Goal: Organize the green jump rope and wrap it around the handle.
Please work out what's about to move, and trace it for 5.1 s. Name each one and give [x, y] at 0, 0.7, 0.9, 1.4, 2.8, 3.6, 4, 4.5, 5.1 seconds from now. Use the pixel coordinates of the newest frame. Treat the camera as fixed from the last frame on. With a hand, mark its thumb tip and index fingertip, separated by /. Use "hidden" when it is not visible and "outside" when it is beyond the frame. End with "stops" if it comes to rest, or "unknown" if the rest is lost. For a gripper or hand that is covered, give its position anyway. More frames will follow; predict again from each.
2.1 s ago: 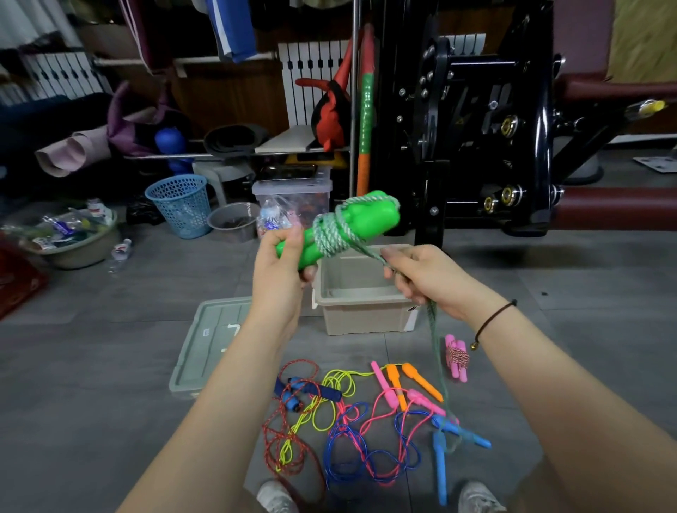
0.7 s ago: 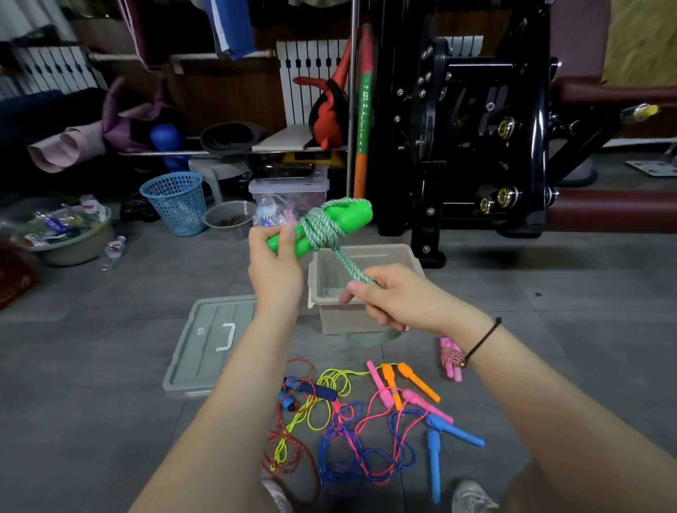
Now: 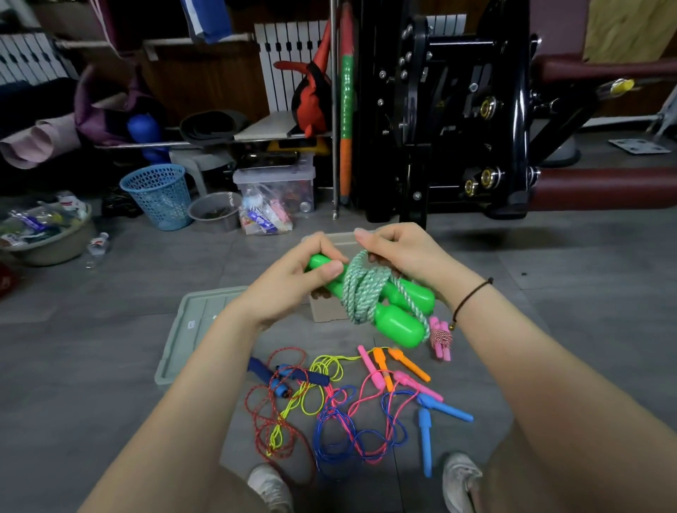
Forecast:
green jump rope: [368, 291] [334, 264] [359, 296] [324, 202] [296, 215] [336, 250] [347, 267] [359, 267] [364, 260]
left hand: [343, 265]/[339, 266] [309, 255]/[313, 245] [335, 281]/[344, 272] [289, 215]/[287, 205] [268, 233]/[268, 227] [318, 241]/[317, 221] [334, 218]/[342, 209] [339, 212]/[355, 209] [352, 207]/[359, 194]
right hand: [350, 230]/[372, 263] [347, 241]/[365, 265] [373, 216]/[387, 243] [349, 252]/[362, 276] [325, 250]/[324, 260] [333, 240]/[321, 223] [332, 222]/[332, 214] [336, 206]/[351, 210] [360, 185]/[338, 209]

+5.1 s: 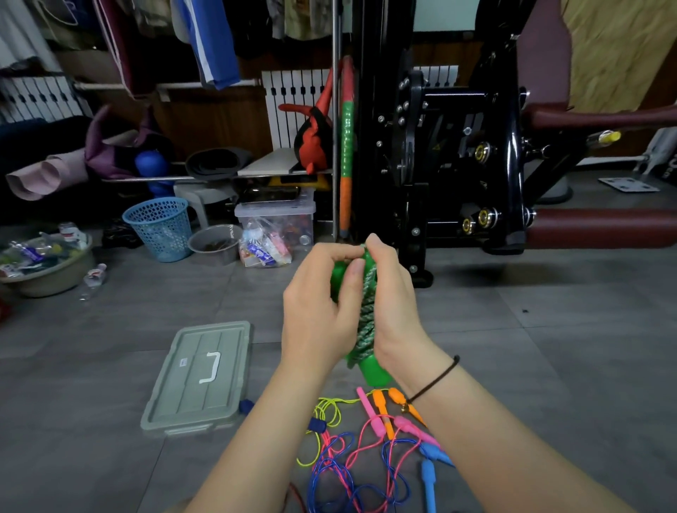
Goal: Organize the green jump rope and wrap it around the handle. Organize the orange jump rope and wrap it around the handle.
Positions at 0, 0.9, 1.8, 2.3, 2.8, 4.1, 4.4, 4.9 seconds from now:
green jump rope: [365, 315] [341, 294] [361, 297] [396, 296] [376, 286] [467, 380] [459, 380] [461, 382]
left hand: [353, 261]/[360, 249] [313, 268]/[310, 286] [314, 286]/[333, 283] [358, 308]/[369, 312] [376, 302]/[368, 289] [392, 389]/[391, 384] [408, 400]/[402, 389] [407, 401]/[403, 396]
right hand: [361, 239]/[339, 262] [379, 258]/[372, 256] [425, 245]/[427, 218] [441, 218]/[440, 207] [390, 293]/[400, 260] [478, 403]/[470, 386] [465, 401]/[463, 384] [465, 399]/[470, 386]

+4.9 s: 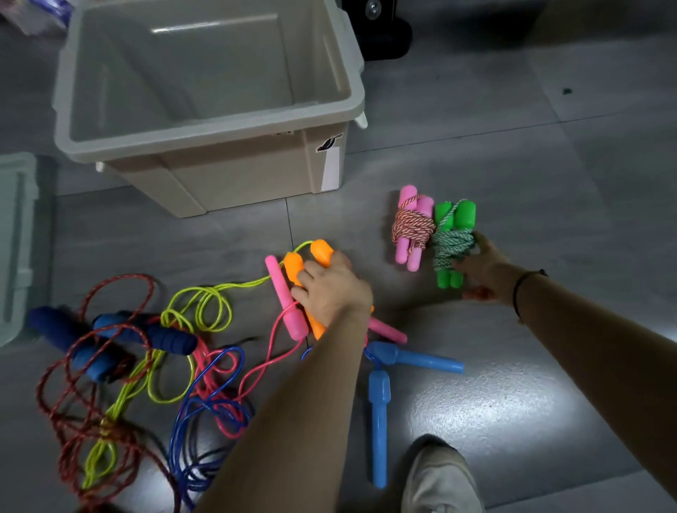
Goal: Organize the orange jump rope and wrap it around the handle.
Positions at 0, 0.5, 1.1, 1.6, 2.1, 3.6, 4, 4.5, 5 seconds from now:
orange jump rope with yellow cord: [315, 273] [329, 264] [344, 151] hidden hidden hidden hidden hidden hidden
left hand: [348, 276]/[342, 266] [354, 278]/[349, 263] [362, 231]/[375, 203] unknown
right hand: [449, 261]/[460, 235] [360, 253]/[361, 243] [330, 132]/[294, 157] unknown

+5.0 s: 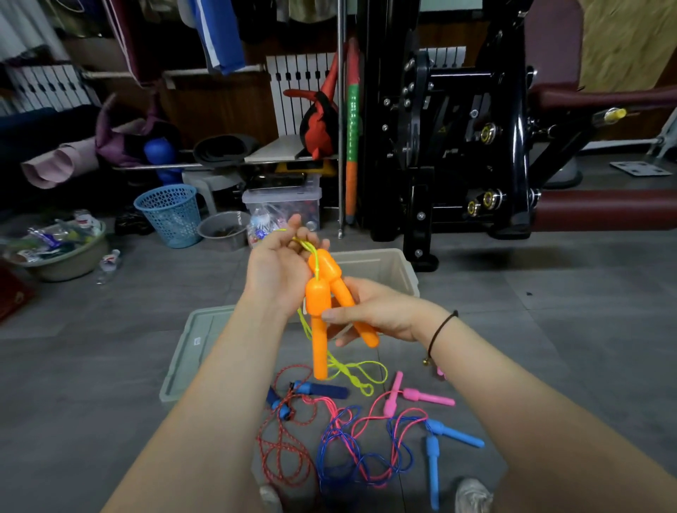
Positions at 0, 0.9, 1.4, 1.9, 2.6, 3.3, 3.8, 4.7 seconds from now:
orange jump rope with yellow cord: [329, 303] [344, 265] [347, 286] [362, 283] [316, 239] [291, 200] [360, 276] [258, 226]
left hand: [298, 231]/[303, 220] [330, 233]/[355, 246] [368, 285]/[377, 278] [390, 287]/[395, 292] [334, 222]/[348, 224] [322, 187]/[338, 187] [389, 272]/[390, 278] [280, 216]/[279, 231]
right hand: [318, 321]/[315, 306] [342, 259]/[337, 256] [387, 247]/[370, 272] [389, 244]/[380, 246] [359, 255]/[347, 260] [392, 283]/[396, 280] [377, 265]/[369, 270] [360, 276]/[366, 291]

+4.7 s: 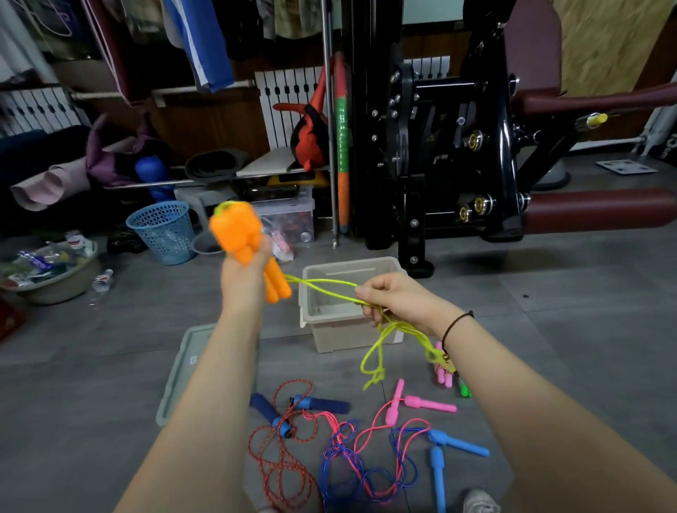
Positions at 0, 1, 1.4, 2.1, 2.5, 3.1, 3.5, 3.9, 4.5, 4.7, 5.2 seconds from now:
orange jump rope with yellow cord: [249, 245] [277, 243] [261, 236] [129, 240] [151, 242] [323, 285] [296, 290] [278, 318] [343, 316] [344, 314] [371, 277]
left hand: [271, 234]/[271, 250] [276, 255]/[267, 259] [258, 249]/[249, 253] [159, 251]/[134, 262] [177, 251]/[162, 262] [346, 281]/[354, 284] [324, 288]/[331, 291] [300, 321]/[301, 328] [375, 328]/[377, 329] [370, 321]/[374, 326] [356, 278]/[371, 284]
right hand: [354, 291]/[360, 306] [392, 283]/[385, 275] [393, 279]/[395, 275] [450, 266]/[447, 272] [448, 265]/[438, 282] [355, 234]/[323, 247] [343, 300]/[338, 303] [412, 299]/[410, 273] [350, 238]/[336, 267] [347, 246]/[363, 274] [384, 220]/[383, 243]

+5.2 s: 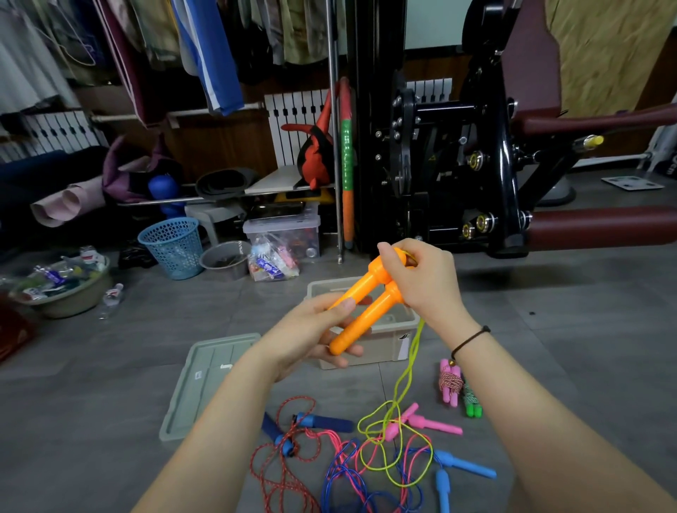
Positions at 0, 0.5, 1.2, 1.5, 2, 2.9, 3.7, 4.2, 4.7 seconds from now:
orange jump rope with yellow cord: [370, 296] [377, 289] [339, 293] [373, 347] [363, 283] [402, 356] [348, 334] [278, 255] [306, 316]
left hand: [356, 298]/[370, 303] [367, 312]/[361, 324] [325, 311]/[318, 324] [352, 352]/[342, 347] [349, 312]/[347, 321] [376, 366]/[373, 363] [330, 343]/[320, 337] [280, 276]/[289, 281] [282, 321]/[289, 307]
right hand: [383, 241]/[382, 263] [391, 236]/[387, 255] [350, 323]/[359, 325] [364, 344]/[395, 321] [372, 283]/[375, 299] [367, 298]/[404, 321] [367, 286]/[399, 310] [391, 285]/[400, 311] [361, 295]/[354, 299]

